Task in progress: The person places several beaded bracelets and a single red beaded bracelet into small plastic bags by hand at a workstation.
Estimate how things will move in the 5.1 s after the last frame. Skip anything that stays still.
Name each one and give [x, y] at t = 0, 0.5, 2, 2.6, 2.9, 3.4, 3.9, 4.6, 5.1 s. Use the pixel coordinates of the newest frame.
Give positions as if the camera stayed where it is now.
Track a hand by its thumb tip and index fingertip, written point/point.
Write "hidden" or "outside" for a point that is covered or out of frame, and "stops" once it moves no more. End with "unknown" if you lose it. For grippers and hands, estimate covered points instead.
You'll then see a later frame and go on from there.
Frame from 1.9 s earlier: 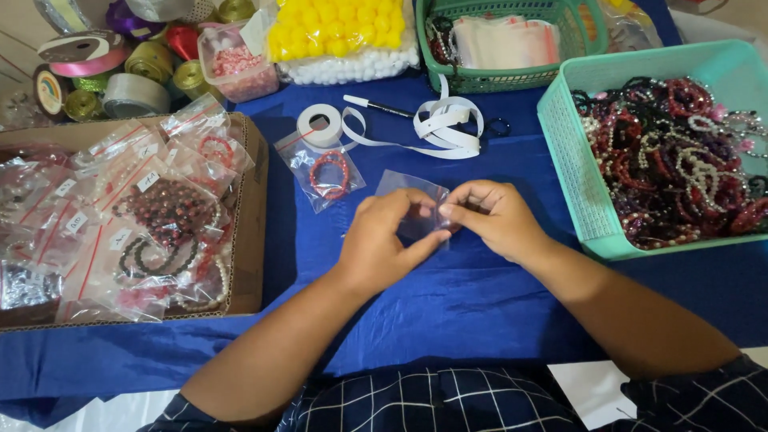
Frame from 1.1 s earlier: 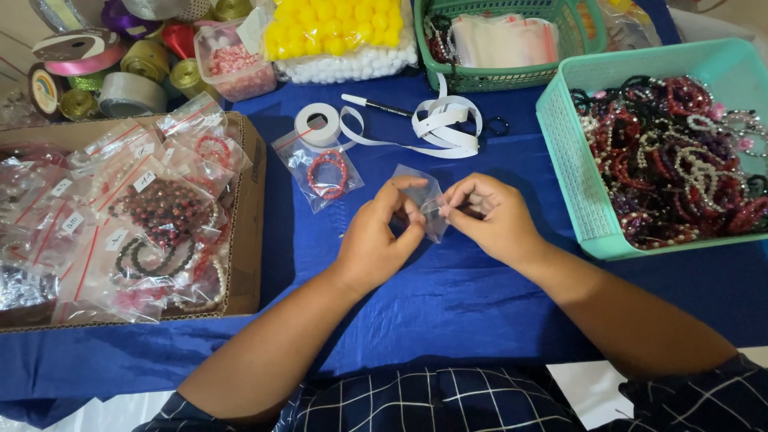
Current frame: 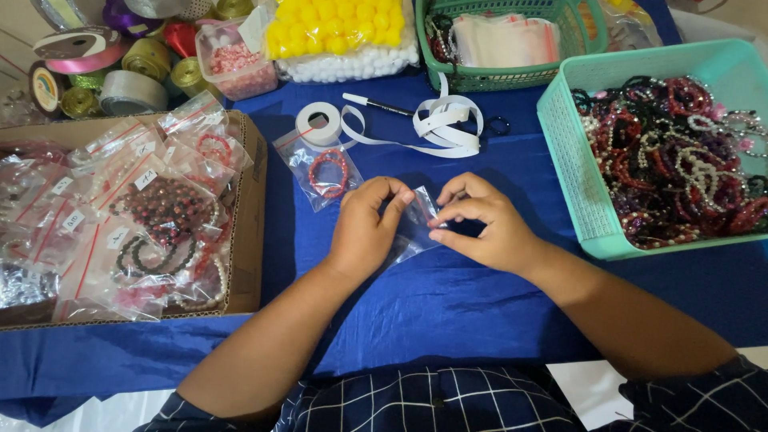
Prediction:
small clear zip bag: [413, 226] [417, 243] [444, 215] [454, 212] [456, 211] [460, 211] [446, 235] stops
red and pink pearl bead bracelet: hidden hidden hidden [622, 214] [621, 198] [647, 164] [628, 125] [444, 176] [406, 190]
left hand: [410, 193]/[405, 197] [414, 201]/[416, 205] [418, 219]/[417, 195] [416, 217]/[413, 195] [417, 217]/[416, 197] [418, 218]/[417, 198] [420, 220]/[409, 171] [399, 183]/[445, 200] [394, 185]/[396, 168]
right hand: [437, 240]/[435, 223] [437, 229]/[432, 220] [550, 185]/[549, 163] [623, 225]/[611, 211] [620, 196]/[615, 192] [662, 115]/[654, 146] [672, 93]/[628, 91] [453, 158]/[442, 158] [444, 204]/[444, 209]

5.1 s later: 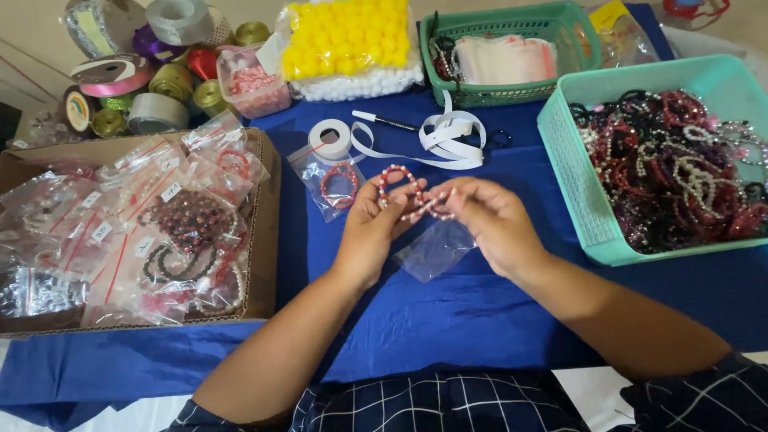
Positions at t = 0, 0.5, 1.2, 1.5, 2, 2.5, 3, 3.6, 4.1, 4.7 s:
small clear zip bag: [434, 250] [434, 250] [449, 245] [437, 219] [427, 215] [417, 214] [432, 231] [427, 226] [425, 230] [432, 212]
red and pink pearl bead bracelet: [412, 196] [441, 187] [465, 175] [463, 181] [456, 188] [450, 201] [452, 207] [438, 201] [429, 206] [438, 204]
left hand: [400, 191]/[401, 175] [449, 249]/[438, 182] [451, 270]/[431, 213] [433, 238]/[420, 209] [426, 225]/[420, 196] [417, 214]/[413, 191] [444, 241]/[435, 206] [426, 220]/[422, 190] [430, 223]/[425, 191] [440, 244]/[430, 193]
right hand: [448, 209]/[448, 214] [445, 207]/[436, 174] [473, 168]/[473, 144] [470, 173]/[471, 156] [458, 190]/[461, 171] [462, 187]/[454, 183] [453, 195]/[466, 178] [460, 194]/[453, 170] [450, 200]/[446, 184] [459, 185]/[445, 181]

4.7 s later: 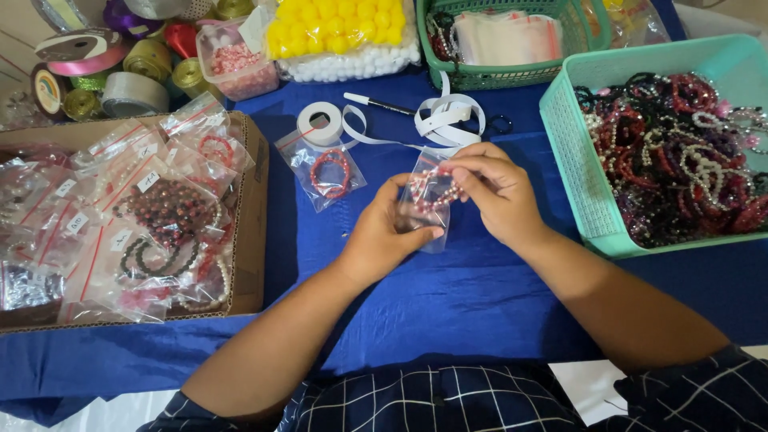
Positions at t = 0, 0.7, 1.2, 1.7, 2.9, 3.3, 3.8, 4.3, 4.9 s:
small clear zip bag: [428, 202] [432, 204] [435, 225] [435, 233] [436, 233] [428, 226] [405, 217] [356, 161] [343, 161]
red and pink pearl bead bracelet: [434, 192] [426, 218] [437, 244] [438, 250] [438, 251] [431, 244] [406, 231] [362, 178] [357, 170]
left hand: [437, 233]/[426, 180] [445, 247]/[442, 211] [417, 197]/[429, 194] [420, 202]/[424, 200] [421, 202]/[423, 202] [410, 191]/[415, 191] [380, 183]/[388, 182] [367, 181]/[316, 149] [417, 199]/[389, 154]
right hand: [456, 173]/[442, 169] [455, 177]/[444, 175] [447, 190]/[439, 173] [439, 199]/[437, 167] [438, 197]/[450, 170] [446, 189]/[463, 165] [426, 178]/[436, 167] [358, 125]/[350, 121] [410, 73]/[412, 63]

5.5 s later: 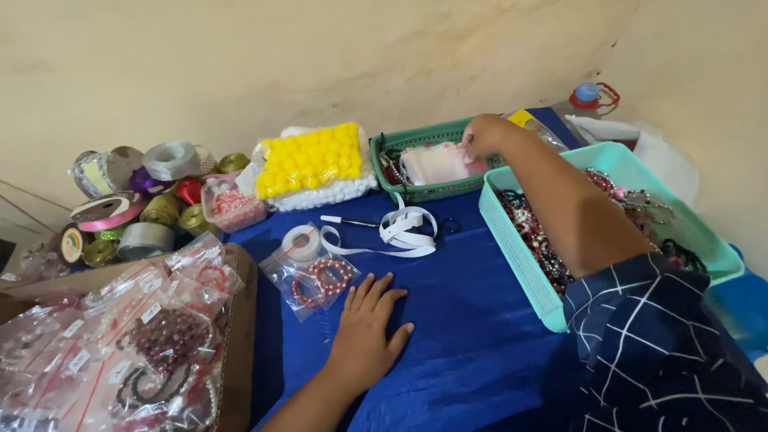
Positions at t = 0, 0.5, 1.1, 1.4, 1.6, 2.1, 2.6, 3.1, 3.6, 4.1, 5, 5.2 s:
small clear zip bag: hidden [461, 159] [433, 155] [381, 262] [391, 305] [382, 317] [380, 325] [387, 306] [395, 337] [387, 335] [390, 330] [387, 327]
left hand: [410, 328]/[402, 290] [411, 329]/[403, 291] [407, 323]/[398, 283] [395, 321]/[350, 261] [385, 316]/[373, 292] [367, 311]/[362, 297] [404, 343]/[385, 333] [392, 328]/[387, 323] [397, 346]/[387, 342] [381, 320]/[373, 300] [406, 353]/[395, 312] [401, 338]/[392, 306]
right hand: [469, 162]/[465, 150] [472, 155]/[465, 145] [445, 158]/[449, 150] [399, 268]/[399, 260] [391, 305]/[390, 294] [417, 293]/[409, 294] [410, 322]/[414, 319] [408, 336]/[415, 331] [416, 322]/[411, 322] [409, 339]/[403, 325] [410, 328]/[403, 321] [405, 329]/[401, 318]

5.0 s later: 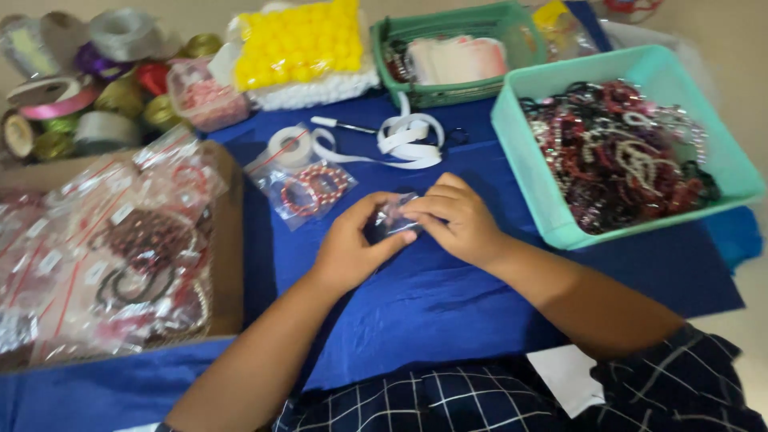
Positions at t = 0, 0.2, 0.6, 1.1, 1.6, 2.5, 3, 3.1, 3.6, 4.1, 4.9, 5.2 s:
small clear zip bag: [396, 216] [391, 215] [386, 210] [369, 211] [370, 209] [374, 211] [382, 221] stops
silver, red and dark bead bracelet bunch: hidden hidden hidden [616, 140] [611, 155] [621, 123] [601, 115] [597, 117] [598, 99] [589, 109] [611, 106] [609, 89]
left hand: [410, 238]/[401, 200] [405, 229]/[398, 199] [392, 223]/[386, 192] [378, 221]/[370, 191] [380, 220]/[373, 191] [385, 221]/[378, 193] [417, 241]/[403, 181] [447, 242]/[449, 179] [597, 87]/[580, 95] [598, 70]/[589, 82] [624, 60]/[620, 73] [618, 66]/[618, 63]
right hand: [414, 218]/[408, 210] [410, 216]/[408, 205] [488, 171]/[490, 147] [636, 128]/[629, 124] [608, 154]/[601, 144] [650, 61]/[635, 83] [620, 61]/[617, 67] [612, 63]/[607, 71] [612, 70]/[605, 74] [603, 158]/[605, 138] [618, 130]/[618, 120] [632, 117]/[623, 98]

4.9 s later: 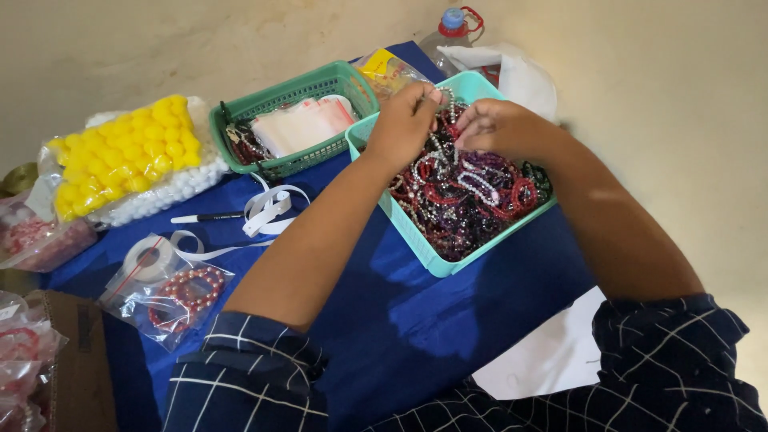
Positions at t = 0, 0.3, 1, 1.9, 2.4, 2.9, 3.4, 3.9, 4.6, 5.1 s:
silver, red and dark bead bracelet bunch: [446, 130] [436, 118] [349, 185] [288, 291] [288, 296] [291, 263] [295, 284] [297, 280] [311, 271] [312, 280]
left hand: [437, 93]/[441, 103] [432, 100]/[433, 96] [325, 180]/[327, 162] [241, 295]/[239, 279] [249, 307]/[234, 289] [260, 318]/[231, 270] [303, 343]/[259, 281] [279, 310]/[278, 278] [255, 304]/[253, 282] [288, 325]/[248, 269]
right hand: [460, 148]/[460, 138] [464, 137]/[454, 121] [371, 184]/[365, 173] [311, 256]/[311, 251] [315, 298]/[314, 279] [316, 251]/[316, 234] [320, 265]/[314, 247] [311, 269]/[312, 246] [310, 254]/[300, 239] [308, 253]/[302, 243]

